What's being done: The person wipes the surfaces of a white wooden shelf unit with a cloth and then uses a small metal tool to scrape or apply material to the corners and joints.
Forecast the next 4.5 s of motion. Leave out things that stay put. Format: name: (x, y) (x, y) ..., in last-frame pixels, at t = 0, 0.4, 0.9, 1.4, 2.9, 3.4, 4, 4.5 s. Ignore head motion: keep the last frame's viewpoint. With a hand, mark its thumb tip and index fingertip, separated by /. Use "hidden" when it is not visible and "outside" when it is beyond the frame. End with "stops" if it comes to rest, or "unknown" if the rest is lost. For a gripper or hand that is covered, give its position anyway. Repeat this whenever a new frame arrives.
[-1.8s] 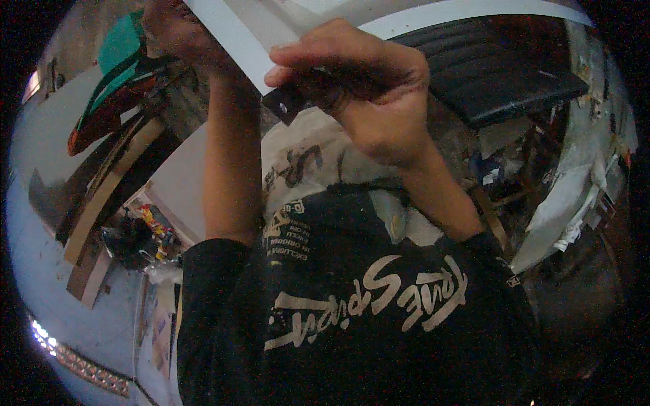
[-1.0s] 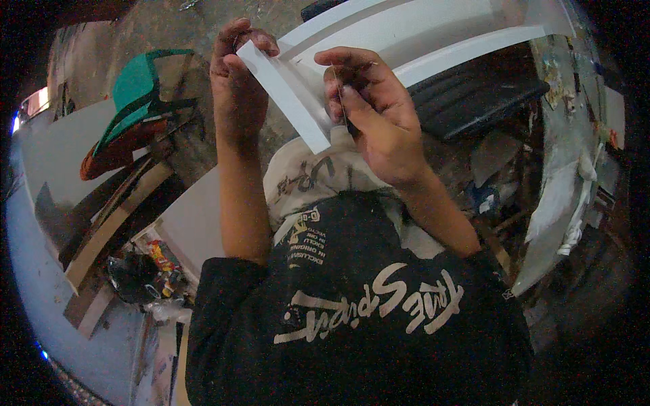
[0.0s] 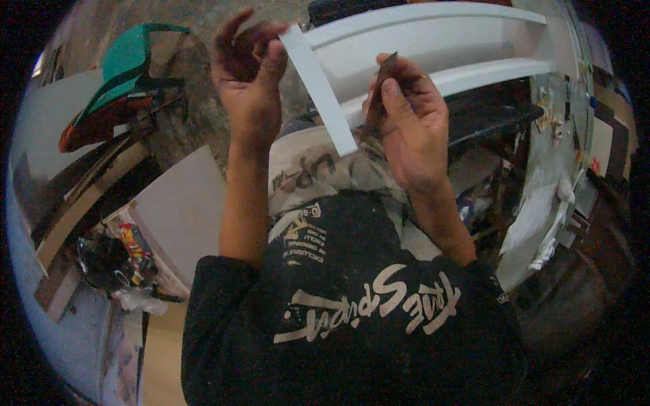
white wooden shelf unit: (421, 46) (419, 40) (422, 42) (426, 41) (508, 31) (466, 25) (449, 40) (445, 30)
small metal blade: (380, 89) (391, 103) (399, 107) (422, 102) (543, 91) (556, 71) (537, 67) (532, 61)
left hand: (287, 48)/(249, 14) (328, 94)/(268, 18) (355, 112)/(266, 30) (355, 106)/(286, 70) (485, 80)/(472, 56) (421, 67)/(433, 37) (359, 88)/(359, 64) (393, 94)/(340, 76)
right hand: (385, 83)/(378, 62) (388, 115)/(405, 94) (399, 114)/(412, 97) (424, 102)/(433, 94) (541, 94)/(543, 94) (554, 72)/(553, 71) (535, 67)/(536, 62) (531, 64)/(533, 58)

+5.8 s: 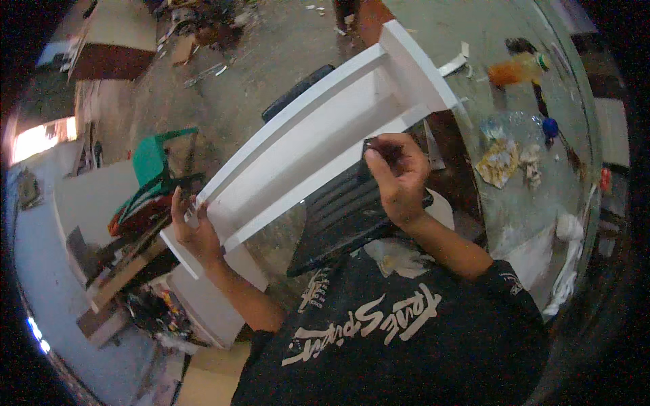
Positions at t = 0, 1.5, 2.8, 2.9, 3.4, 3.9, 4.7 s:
white wooden shelf unit: (310, 145) (306, 135) (292, 136) stops
small metal blade: (369, 152) (362, 144) stops
left hand: (202, 205)/(176, 188) (230, 152)/(203, 124) (222, 167)/(202, 148) (222, 167)/(202, 151) (221, 171)/(204, 157) (225, 167)/(203, 151) (223, 172)/(205, 160)
right hand: (373, 151)/(376, 140) (358, 151)/(358, 142) stops

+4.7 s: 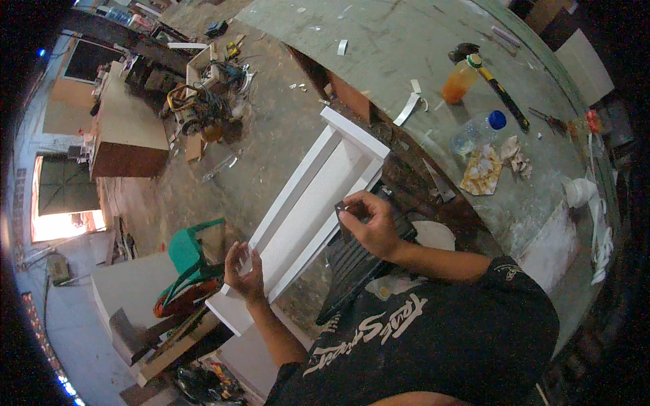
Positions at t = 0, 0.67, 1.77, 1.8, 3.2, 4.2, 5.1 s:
white wooden shelf unit: (302, 215) (300, 212) (302, 214) (302, 214) (312, 214) (318, 222) (321, 223)
small metal blade: (344, 208) (344, 207) (345, 209) (345, 209) (395, 170) (391, 161) (390, 159)
left hand: (252, 251)/(235, 243) (253, 249)/(250, 246) (248, 249)/(236, 244) (249, 249)/(237, 245) (256, 251)/(241, 241) (246, 253)/(228, 246) (243, 254)/(222, 247)
right hand: (342, 214)/(342, 206) (343, 213)/(344, 205) (344, 215)/(344, 208) (344, 214)/(344, 207) (399, 178)/(392, 168) (394, 169)/(387, 161) (403, 173)/(389, 163)

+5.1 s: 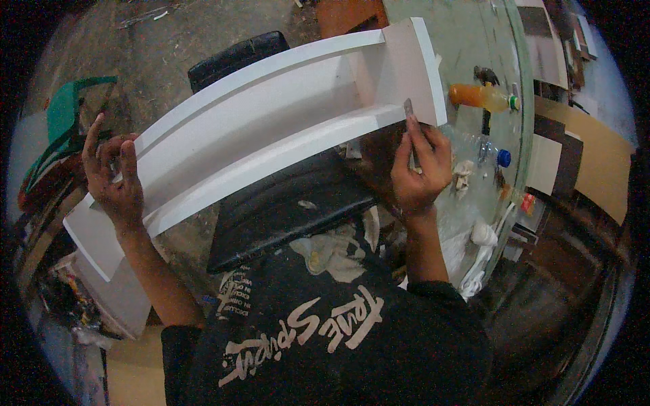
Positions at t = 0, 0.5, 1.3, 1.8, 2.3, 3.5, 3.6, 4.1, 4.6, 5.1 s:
small metal blade: (409, 112) (410, 115) (400, 113) (399, 111) (412, 115) (410, 109) (417, 111) (407, 115) (361, 122) (316, 137)
left hand: (128, 138)/(101, 117) (127, 139)/(105, 119) (130, 134)/(114, 116) (127, 140)/(116, 121) (131, 136)/(119, 120) (131, 136)/(124, 123) (132, 136)/(124, 123) (133, 140)/(122, 126) stops
right hand: (407, 134)/(411, 118) (410, 135)/(417, 125) (405, 137)/(403, 125) (398, 135)/(396, 122) (411, 129)/(413, 125) (409, 129)/(416, 122) (410, 129)/(417, 122) (405, 129)/(412, 122) (360, 145)/(362, 136) (329, 156)/(327, 148)

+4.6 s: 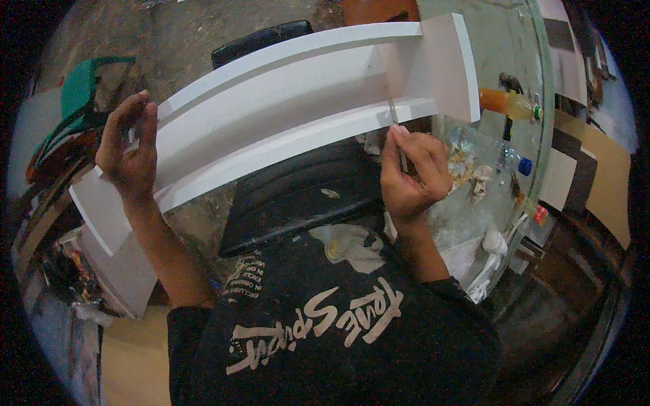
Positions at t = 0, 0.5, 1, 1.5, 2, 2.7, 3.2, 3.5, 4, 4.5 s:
white wooden shelf unit: (279, 110) (278, 110) (287, 110) (231, 124) (220, 140) (227, 130) (235, 122) (235, 119) (191, 140) (177, 148)
small metal blade: (393, 115) (348, 125) (442, 107) (437, 104) (360, 128) (349, 112) (337, 111) (334, 108) (375, 105) (384, 103)
left hand: (150, 107)/(139, 95) (148, 110)/(138, 97) (149, 106)/(142, 91) (253, 176)/(214, 142) (256, 203)/(221, 183) (124, 229)/(100, 236) (111, 224)/(99, 233) (108, 217)/(94, 233) (118, 238)/(94, 254) (106, 229)/(92, 244)
right hand: (390, 138)/(394, 128) (358, 145)/(359, 136) (442, 125)/(451, 118) (429, 121)/(449, 112) (361, 144)/(367, 133) (352, 127)/(357, 109) (340, 125)/(345, 107) (339, 122)/(343, 104) (374, 122)/(381, 108) (383, 122)/(392, 108)

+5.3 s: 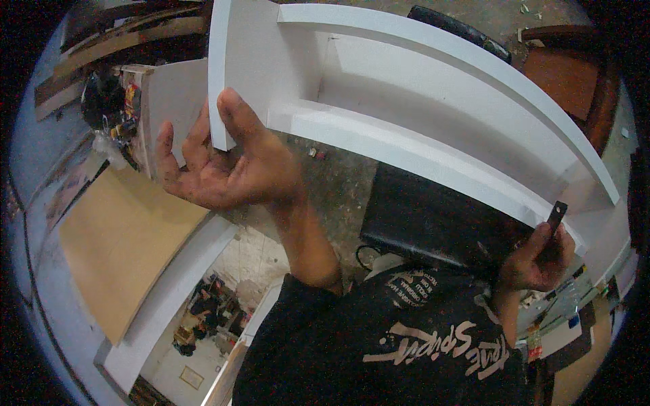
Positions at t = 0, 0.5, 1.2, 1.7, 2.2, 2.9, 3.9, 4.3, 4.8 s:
white wooden shelf unit: (427, 96) (431, 102) (434, 97) (454, 111) (461, 112) (483, 120) (479, 114) (487, 117) (502, 121)
small metal blade: (556, 216) (554, 209) (557, 206) (551, 199) (550, 191) (547, 186) (547, 177) (552, 188) (546, 178)
left hand: (226, 89)/(177, 113) (220, 105)/(175, 110) (234, 99)/(185, 138) (231, 85)/(182, 111) (236, 113)/(192, 120) (237, 43)/(189, 97) (239, 116)/(205, 89) (239, 99)/(194, 82) (254, 34)/outside
right hand: (545, 224)/(556, 225) (544, 220)/(555, 218) (546, 219)/(559, 216) (542, 213)/(557, 209) (541, 208)/(556, 203) (539, 201)/(554, 198) (540, 193)/(554, 190) (544, 200)/(557, 200) (542, 195)/(553, 195)

